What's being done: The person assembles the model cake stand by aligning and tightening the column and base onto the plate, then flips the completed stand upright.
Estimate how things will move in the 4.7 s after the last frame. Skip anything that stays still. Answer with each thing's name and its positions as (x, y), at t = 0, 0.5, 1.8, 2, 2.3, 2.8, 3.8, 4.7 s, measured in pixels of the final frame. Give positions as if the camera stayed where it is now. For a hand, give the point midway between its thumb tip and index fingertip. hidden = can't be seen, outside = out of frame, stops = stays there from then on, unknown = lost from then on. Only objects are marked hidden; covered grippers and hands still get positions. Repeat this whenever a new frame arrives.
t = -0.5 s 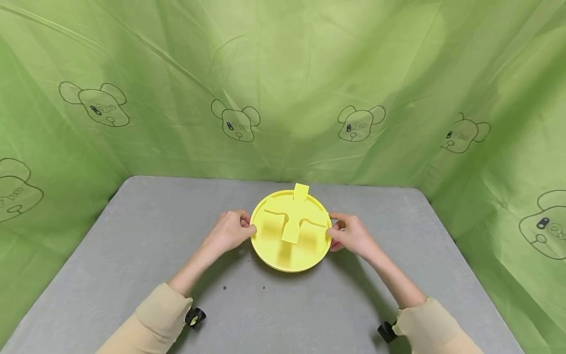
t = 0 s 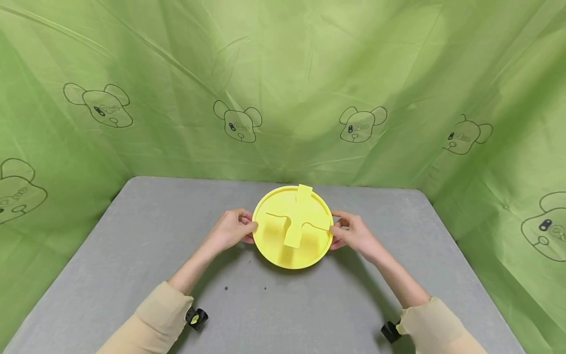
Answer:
yellow model cake stand: (293, 226) (296, 223) (304, 212) (303, 211) (299, 213) (298, 216) (297, 221) hidden
left hand: (254, 225) (258, 219) (262, 203) (262, 202) (259, 201) (258, 203) (256, 211) unknown
right hand: (328, 223) (331, 221) (341, 212) (341, 211) (339, 211) (336, 211) (333, 219) unknown

